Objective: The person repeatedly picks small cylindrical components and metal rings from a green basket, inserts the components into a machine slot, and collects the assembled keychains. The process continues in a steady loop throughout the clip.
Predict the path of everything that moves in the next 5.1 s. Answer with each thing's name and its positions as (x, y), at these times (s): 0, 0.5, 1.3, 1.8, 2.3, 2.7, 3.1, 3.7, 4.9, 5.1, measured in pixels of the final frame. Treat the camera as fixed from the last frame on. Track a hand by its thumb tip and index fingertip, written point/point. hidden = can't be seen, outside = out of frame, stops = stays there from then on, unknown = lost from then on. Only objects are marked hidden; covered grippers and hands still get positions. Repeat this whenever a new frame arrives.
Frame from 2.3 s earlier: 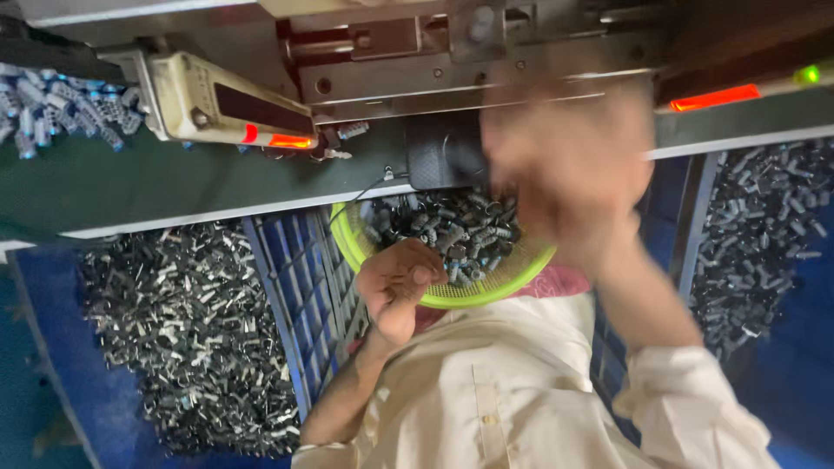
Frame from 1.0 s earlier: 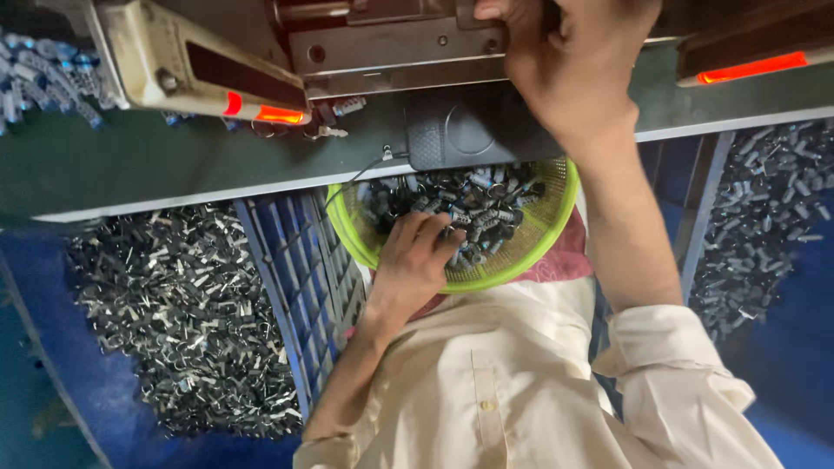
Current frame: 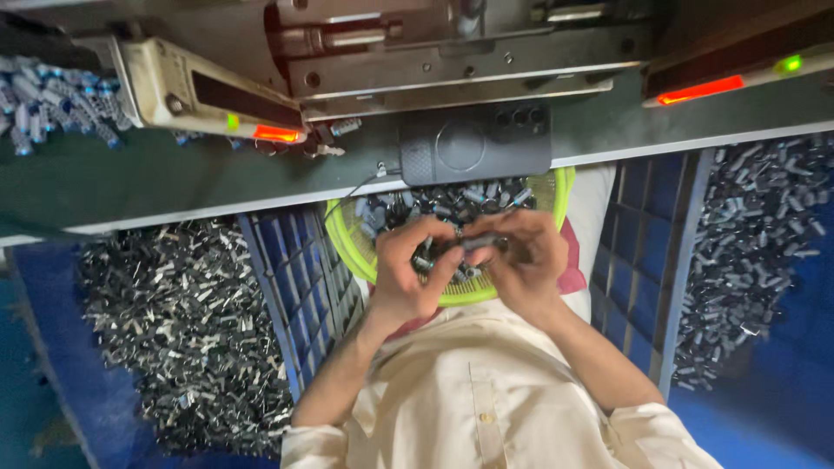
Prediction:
grey lock cylinder: (478, 242) (516, 73) hidden hidden hidden hidden hidden hidden hidden hidden
grey lock cylinder: hidden hidden (427, 248) (450, 240) (453, 28) (461, 18) (465, 23) hidden hidden hidden
grey lock cylinder: hidden hidden hidden hidden hidden hidden (453, 250) (470, 245) (471, 27) (471, 27)
left hand: (456, 251)/(449, 240) (420, 247)/(423, 232) (424, 255)/(409, 239) (414, 279)/(421, 269) (418, 264)/(409, 252) (434, 235)/(439, 214) (439, 249)/(436, 240) (464, 323)/(455, 289) (417, 263)/(425, 260) (445, 259)/(432, 247)
right hand: (478, 250)/(500, 231) (520, 93)/(548, 59) (446, 258)/(446, 250) (448, 242)/(459, 224) (499, 36)/(476, 36) (502, 25)/outside (455, 251)/(458, 229) (474, 239)/(482, 229) (446, 251)/(443, 235) (465, 256)/(473, 245)

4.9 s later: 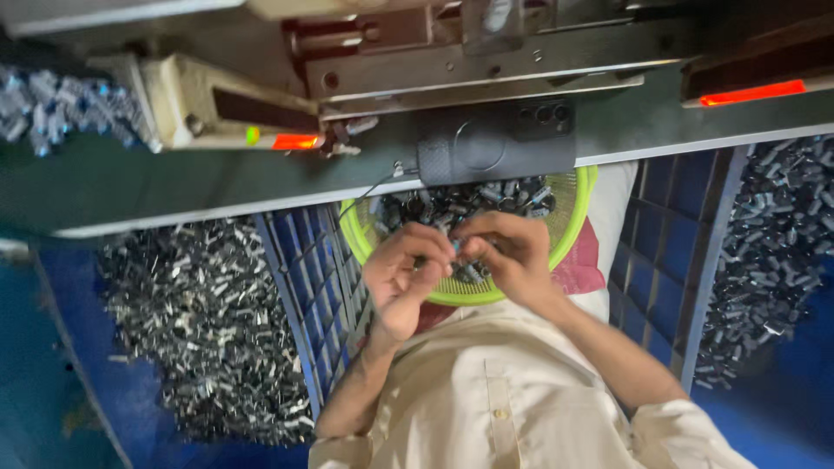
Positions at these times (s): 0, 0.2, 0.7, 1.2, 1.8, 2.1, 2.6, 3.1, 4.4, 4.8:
green plastic basket: (467, 232) (467, 232) (467, 232) (453, 230) (452, 223) (449, 215) (455, 217) (460, 226) (466, 235) (466, 235)
grey lock cylinder: (457, 245) (469, 256) (493, 227) (469, 16) (457, 1) (457, 1) hidden hidden hidden hidden
grey lock cylinder: hidden hidden hidden hidden hidden hidden hidden hidden (537, 159) (496, 9)
left hand: (433, 264)/(441, 260) (462, 259)/(448, 246) (398, 318)/(399, 286) (434, 303)/(432, 273) (413, 289)/(418, 273) (422, 282)/(422, 268) (425, 291)/(428, 273) (443, 304)/(434, 275) (420, 263)/(423, 252) (411, 279)/(426, 284)
right hand: (463, 250)/(460, 233) (482, 255)/(490, 244) (495, 223)/(506, 209) (506, 27)/(489, 2) (554, 248)/(560, 241) (470, 270)/(474, 237) (520, 278)/(549, 249) (485, 207)/(497, 184) (541, 159)/(593, 141) (526, 16)/(505, 7)

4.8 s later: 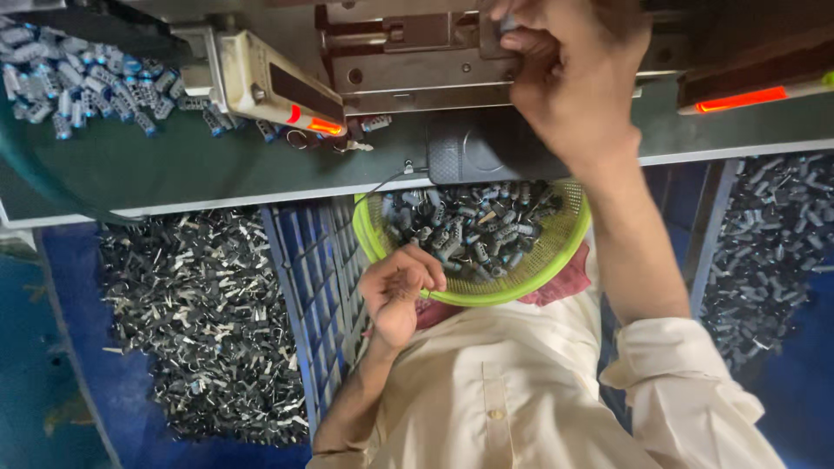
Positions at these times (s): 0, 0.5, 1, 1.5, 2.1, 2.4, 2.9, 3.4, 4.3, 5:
grey lock cylinder: hidden (462, 265) (476, 250) (522, 127) (520, 247) (520, 245) (491, 251) (644, 185) hidden hidden
grey lock cylinder: hidden hidden hidden hidden hidden hidden hidden (446, 252) (501, 261) (519, 27)
left hand: (414, 275)/(428, 283) (447, 275)/(438, 260) (449, 304)/(461, 268) (444, 290)/(441, 282) (420, 214)/(429, 193) (419, 211)/(424, 197) (477, 249)/(480, 241) (437, 264)/(433, 250) (486, 286)/(492, 278) (448, 255)/(444, 243)
right hand: (536, 28)/(517, 18) (464, 263)/(465, 249) (483, 244)/(488, 238) (521, 135)/(557, 117) (530, 256)/(516, 247) (528, 251)/(513, 247) (481, 256)/(480, 241) (661, 188)/(652, 185) (501, 266)/(517, 251) (551, 37)/(557, 23)

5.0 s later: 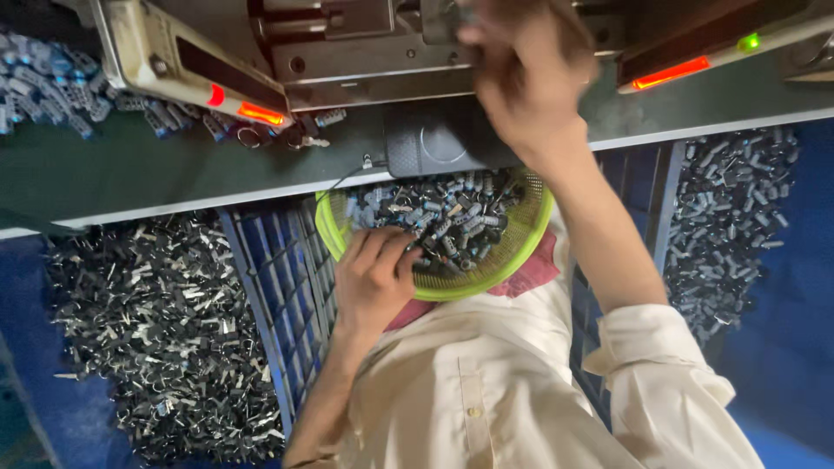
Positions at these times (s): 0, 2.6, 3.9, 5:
left hand: (417, 252)/(411, 239) (437, 201)/(447, 195) (461, 277)/(448, 249) (438, 258)/(430, 238)
right hand: (499, 26)/(502, 10) (479, 31)/(458, 18) (482, 263)/(470, 250) (479, 253)/(477, 226)

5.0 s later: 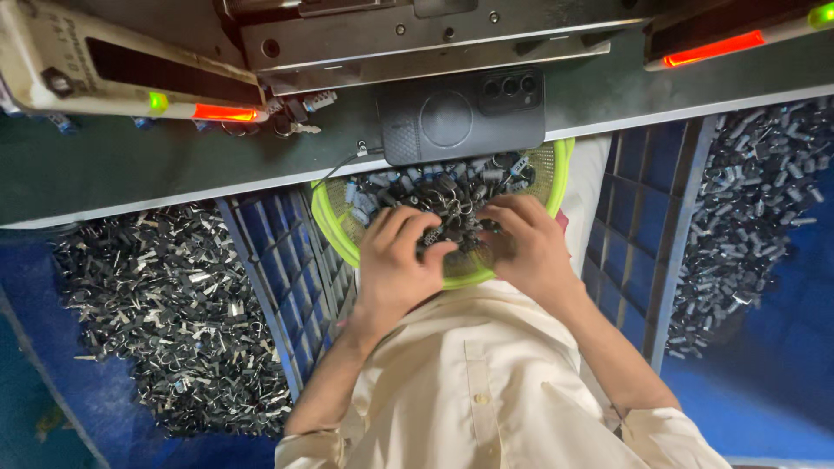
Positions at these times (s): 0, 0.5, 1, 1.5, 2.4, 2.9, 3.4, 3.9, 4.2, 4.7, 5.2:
grey lock cylinder: hidden (472, 230) (479, 230) (440, 216) outside outside outside hidden hidden hidden hidden
grey lock cylinder: hidden hidden hidden hidden hidden hidden (441, 223) (452, 217) (522, 55) outside outside
black-headed keys on ring: hidden hidden hidden hidden hidden (402, 245) (410, 233) (425, 254) (413, 253) hidden hidden
left hand: (443, 243)/(434, 223) (424, 232)/(423, 206) (437, 228)/(445, 200) (440, 220)/(440, 208) (422, 250)/(420, 255) (429, 238)/(409, 242) (437, 230)/(427, 217) (437, 246)/(435, 235) (421, 247)/(427, 238) (422, 246)/(438, 221) (421, 231)/(422, 216)
right hand: (486, 237)/(484, 210) (459, 237)/(459, 211) (455, 227)/(456, 206) (467, 227)/(459, 210) outside (464, 218)/(446, 196) (458, 230)/(449, 220) (485, 209)/(497, 200) (539, 43)/(567, 27) (537, 49)/(526, 58) (468, 229)/(456, 219)

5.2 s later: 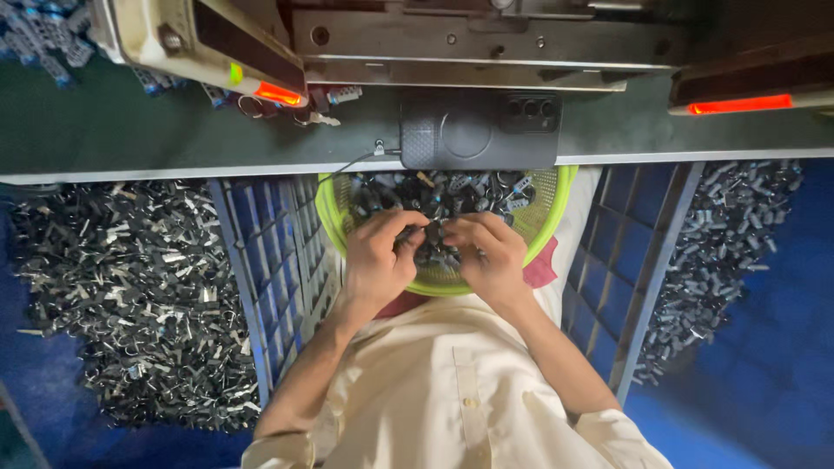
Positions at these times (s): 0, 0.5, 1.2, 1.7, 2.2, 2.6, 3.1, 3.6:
grey lock cylinder: (440, 231) (439, 239) (609, 151) outside outside outside hidden hidden
grey lock cylinder: hidden hidden hidden hidden hidden (458, 233) (480, 237) (462, 219)
black-headed keys on ring: (408, 236) (406, 247) (403, 253) (406, 236) (406, 237) (422, 238) (431, 250) (425, 245)
left hand: (416, 236)/(420, 221) (423, 246)/(422, 233) (420, 256)/(424, 243) (414, 237)/(423, 226) (412, 232)/(421, 228) (443, 237)/(438, 225) (437, 242)/(432, 228) (442, 237)/(436, 227)
right hand: (461, 240)/(452, 229) (446, 243)/(456, 236) (624, 158)/(621, 123) outside (454, 246)/(457, 222) (466, 229)/(462, 220) (451, 223)/(465, 215) (461, 219)/(476, 212)

